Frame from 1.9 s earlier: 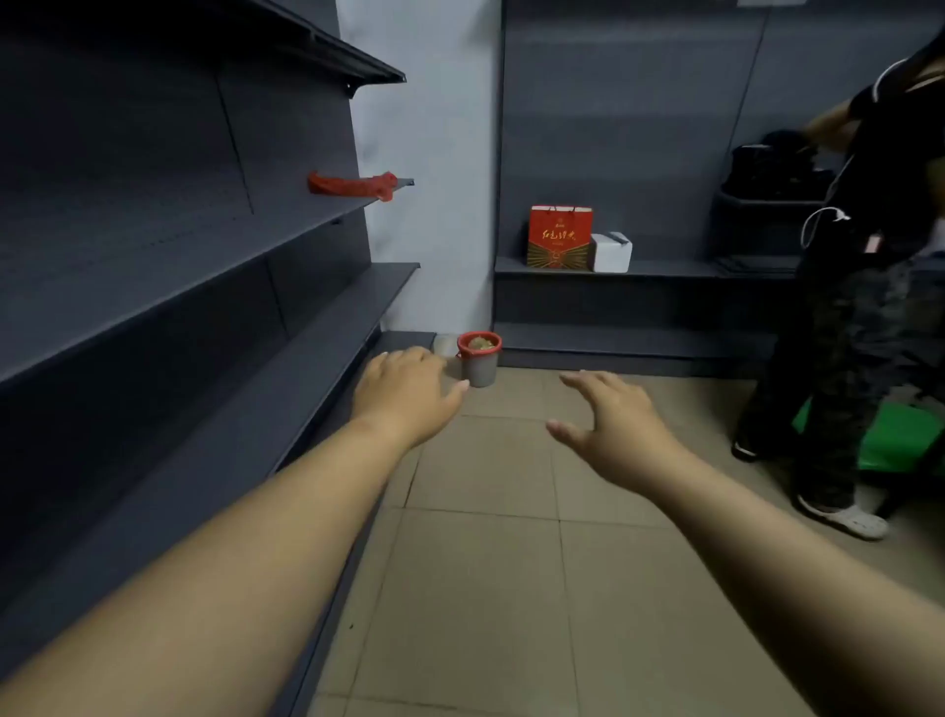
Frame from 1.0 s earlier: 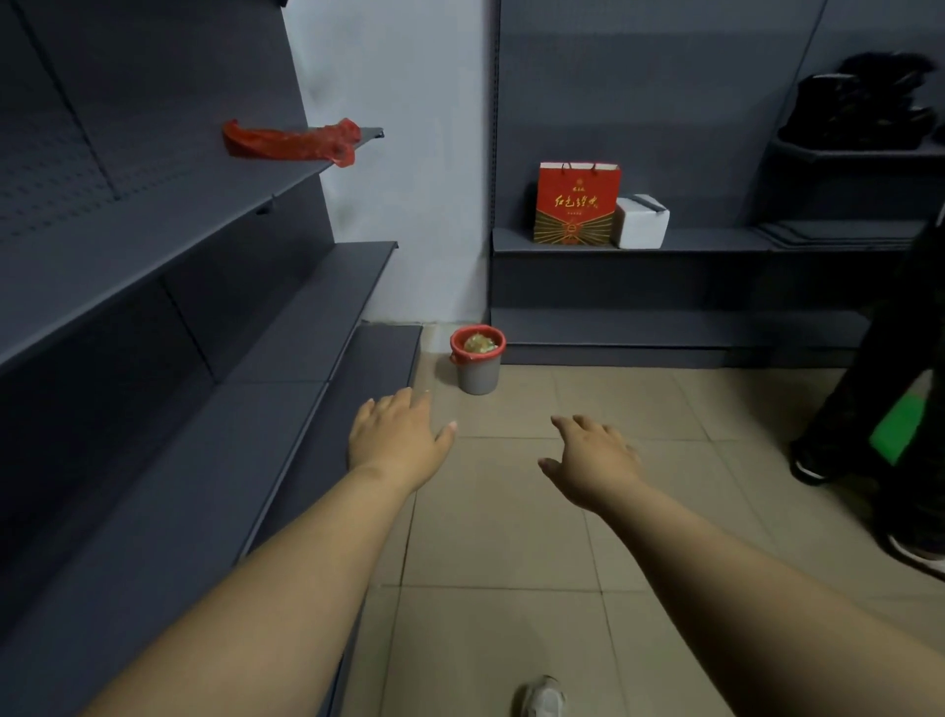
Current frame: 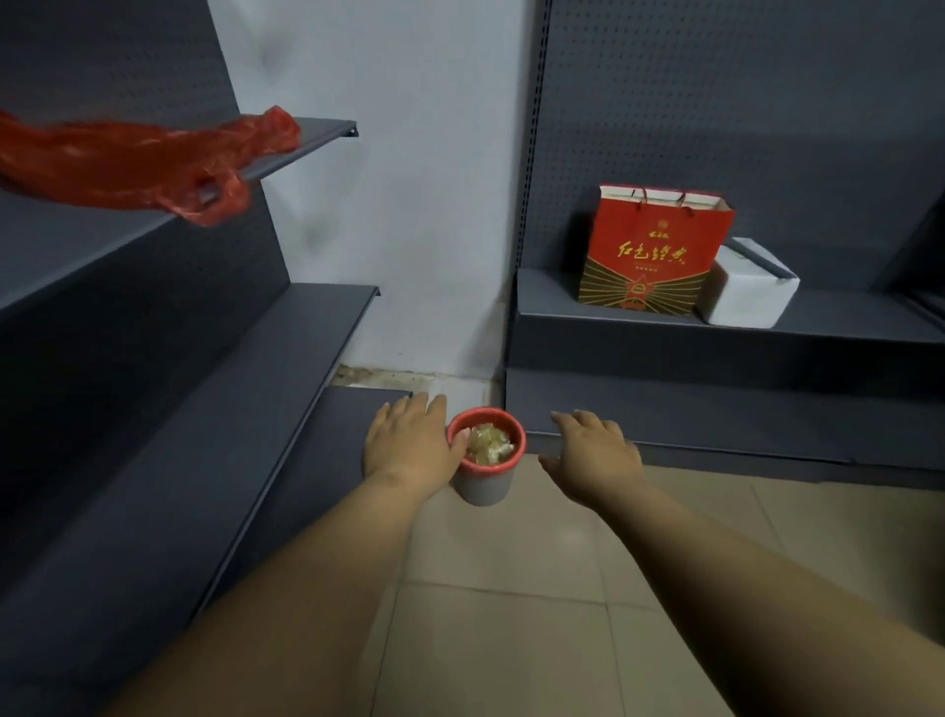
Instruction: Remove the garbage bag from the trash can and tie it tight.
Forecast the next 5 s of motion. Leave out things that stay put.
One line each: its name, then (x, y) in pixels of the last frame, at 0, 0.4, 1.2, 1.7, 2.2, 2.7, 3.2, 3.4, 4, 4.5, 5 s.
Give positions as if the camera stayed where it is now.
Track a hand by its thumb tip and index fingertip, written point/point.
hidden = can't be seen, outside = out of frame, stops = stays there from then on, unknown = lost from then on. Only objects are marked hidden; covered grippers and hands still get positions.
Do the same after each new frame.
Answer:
left hand: (466, 425)/(442, 389) (471, 343)/(454, 324) (454, 381)/(438, 381) (442, 434)/(439, 442) (454, 452)/(455, 456) (463, 439)/(467, 439) (459, 397)/(461, 397) (468, 395)/(475, 394) (487, 393)/(497, 406) (485, 404)/(487, 403) (485, 414)/(487, 418)
right hand: (541, 448)/(552, 409) (526, 355)/(535, 333) (515, 370)/(517, 364) (517, 417)/(515, 426) (518, 430)/(518, 436) (512, 414)/(515, 415) (507, 398)/(502, 393) (497, 398)/(495, 394) (490, 406)/(488, 404) (487, 418)/(477, 411) (488, 421)/(484, 409)

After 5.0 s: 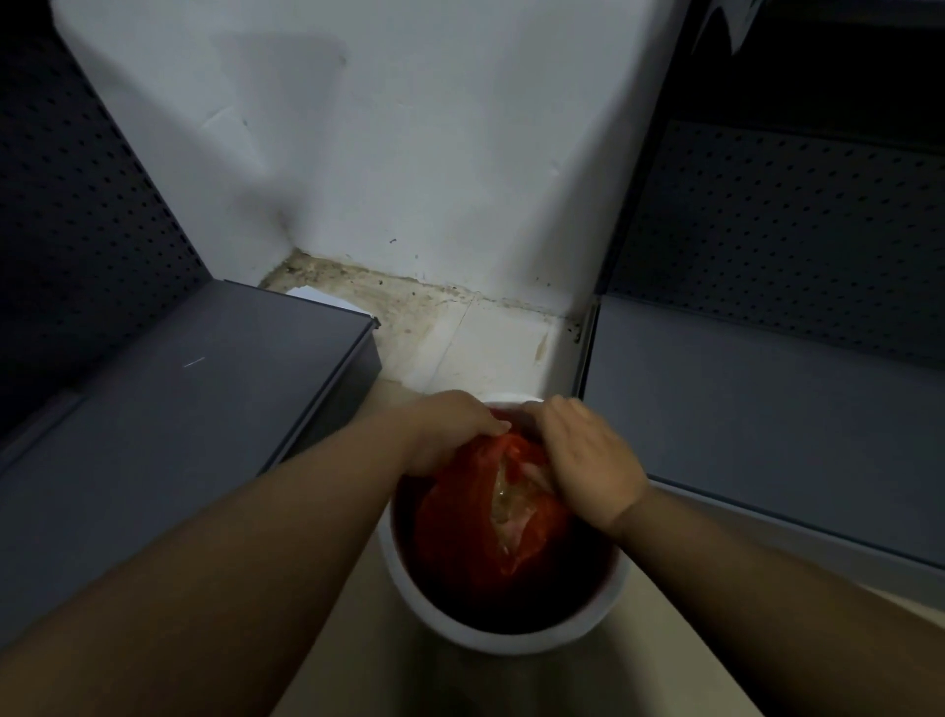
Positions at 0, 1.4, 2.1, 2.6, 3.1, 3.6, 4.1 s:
filled red garbage bag: (492, 517) (501, 538) (509, 534) (520, 531) (528, 546) (541, 551) (535, 541)
left hand: (513, 425)/(515, 445) (476, 425)/(451, 372) (445, 410)/(455, 446) (427, 381)/(445, 401) (536, 396)/(558, 409) (542, 378)/(576, 445) (532, 422)/(546, 453)
right hand: (517, 454)/(513, 406) (576, 409)/(577, 426) (618, 402)/(628, 438) (622, 395)/(639, 426) (615, 371)/(602, 407) (547, 433)/(554, 416) (581, 401)/(572, 412)

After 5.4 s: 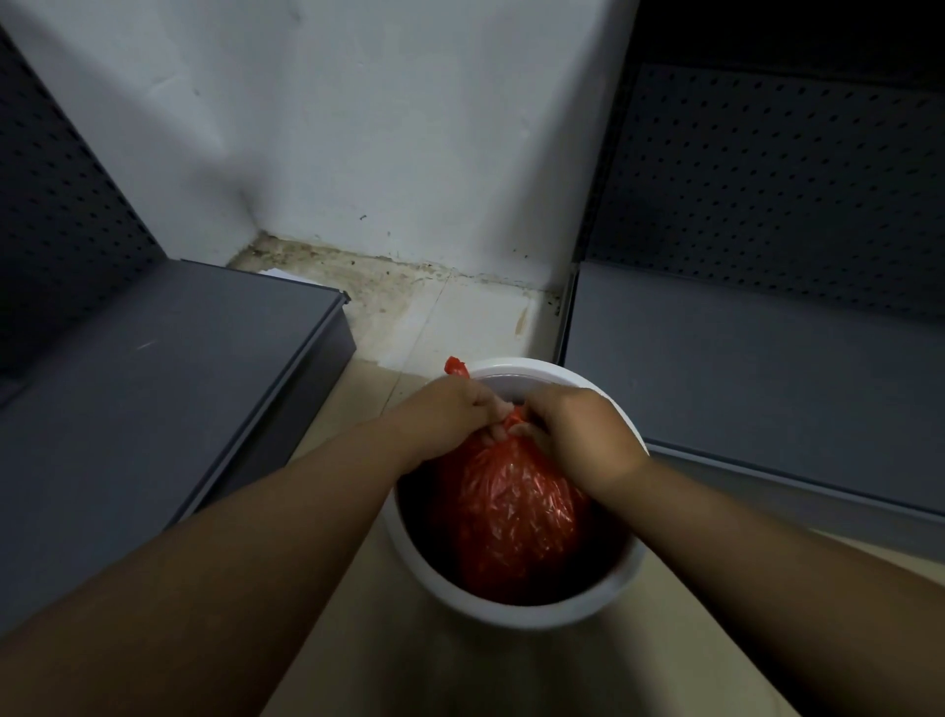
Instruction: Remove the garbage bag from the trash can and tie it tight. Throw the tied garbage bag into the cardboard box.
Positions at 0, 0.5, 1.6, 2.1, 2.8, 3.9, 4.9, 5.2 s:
filled red garbage bag: (512, 510) (505, 514) (519, 491) (749, 244) hidden hidden hidden hidden
left hand: (511, 404)/(509, 437) (504, 412)/(492, 424) (424, 392)/(416, 404) outside unknown
right hand: (509, 413)/(502, 403) (492, 461)/(495, 428) (542, 402)/(533, 413) outside unknown

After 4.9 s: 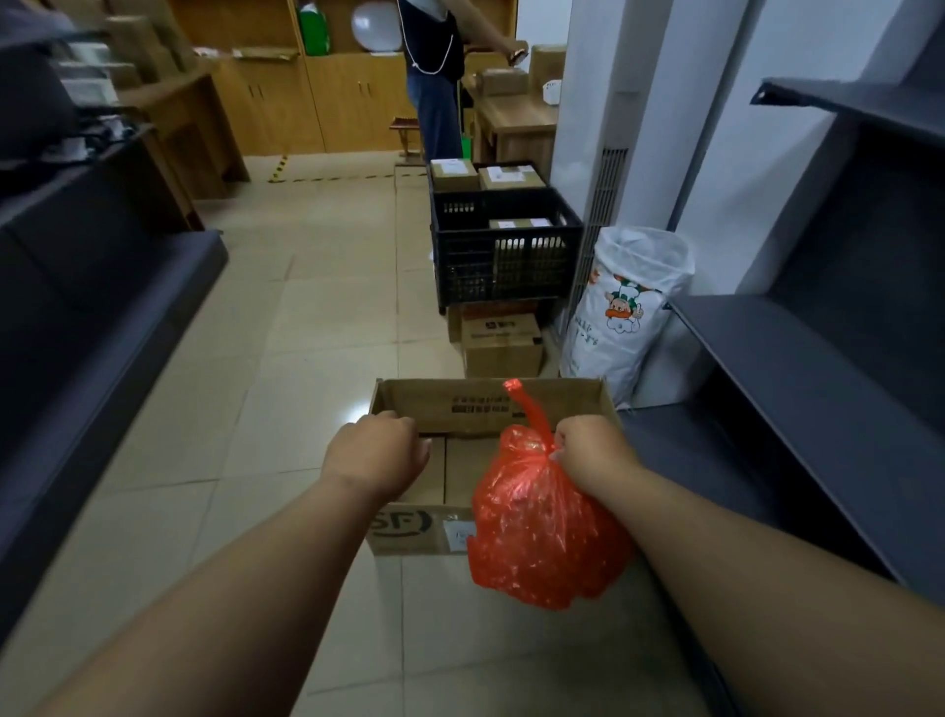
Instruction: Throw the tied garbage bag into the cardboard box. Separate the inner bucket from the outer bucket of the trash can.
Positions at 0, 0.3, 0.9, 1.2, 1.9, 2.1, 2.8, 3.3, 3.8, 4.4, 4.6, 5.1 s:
filled red garbage bag: (543, 520) (528, 396) (499, 349) (488, 362) hidden hidden hidden hidden hidden hidden hidden hidden
left hand: (430, 429)/(408, 446) (433, 355)/(417, 364) (446, 318)/(434, 327) (501, 289)/(490, 295) (925, 378)/(902, 372) outside unknown
right hand: (554, 451)/(561, 459) (544, 353)/(542, 360) (523, 324)/(526, 327) (557, 304)/(566, 302) outside outside unknown

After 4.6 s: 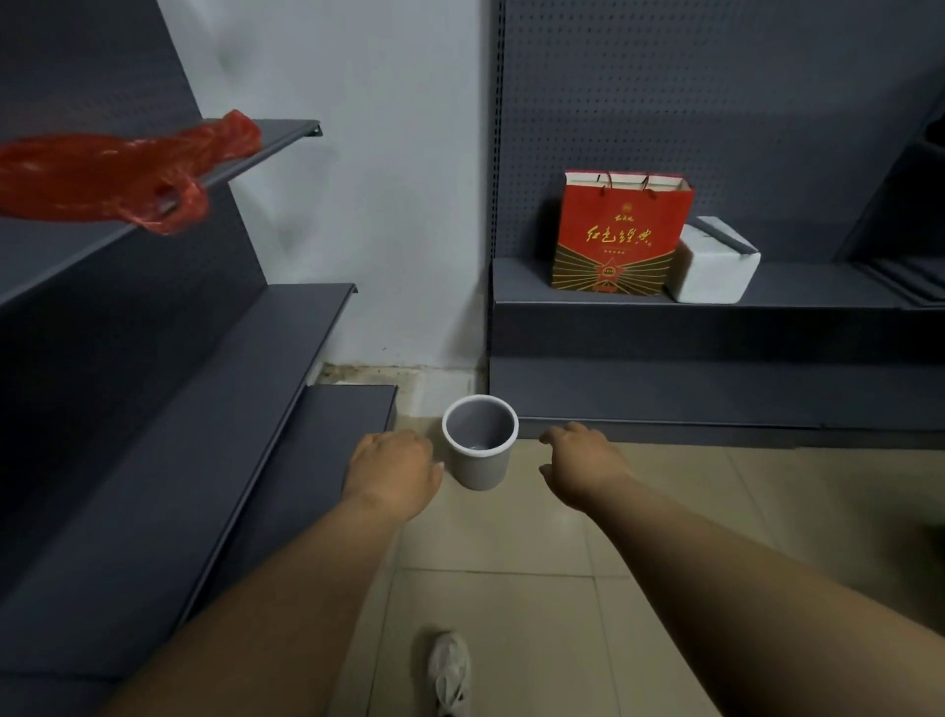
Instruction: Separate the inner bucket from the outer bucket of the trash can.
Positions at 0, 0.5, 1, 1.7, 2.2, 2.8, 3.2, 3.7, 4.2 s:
white trash can rim ring: (480, 426) (480, 426) (480, 426) (483, 429) (482, 431) (483, 427) (514, 402) (570, 428) (553, 464)
left hand: (435, 454)/(422, 461) (437, 334)/(430, 340) (447, 334)/(444, 339) (464, 416)/(462, 412) (446, 421)/(444, 422) (448, 417)/(447, 418) (485, 388)/(479, 389) (514, 394)/(507, 387) (504, 405)/(498, 399)
right hand: (546, 462)/(545, 434) (507, 344)/(506, 334) (498, 339)/(497, 334) (510, 418)/(513, 413) (515, 421)/(518, 421) (519, 417)/(519, 418) (552, 401)/(551, 395) (599, 434)/(604, 431) (582, 468)/(587, 464)

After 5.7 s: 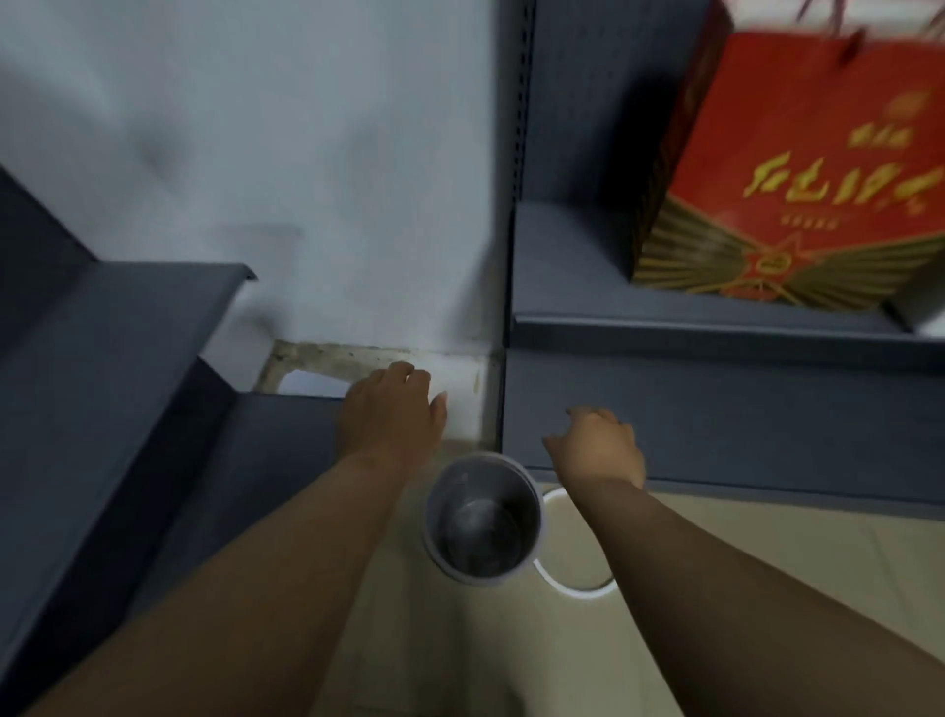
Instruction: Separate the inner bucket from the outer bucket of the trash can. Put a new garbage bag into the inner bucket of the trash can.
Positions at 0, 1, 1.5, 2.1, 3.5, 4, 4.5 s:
empty red plastic bag: hidden hidden hidden outside (530, 546) (508, 554) (498, 559)

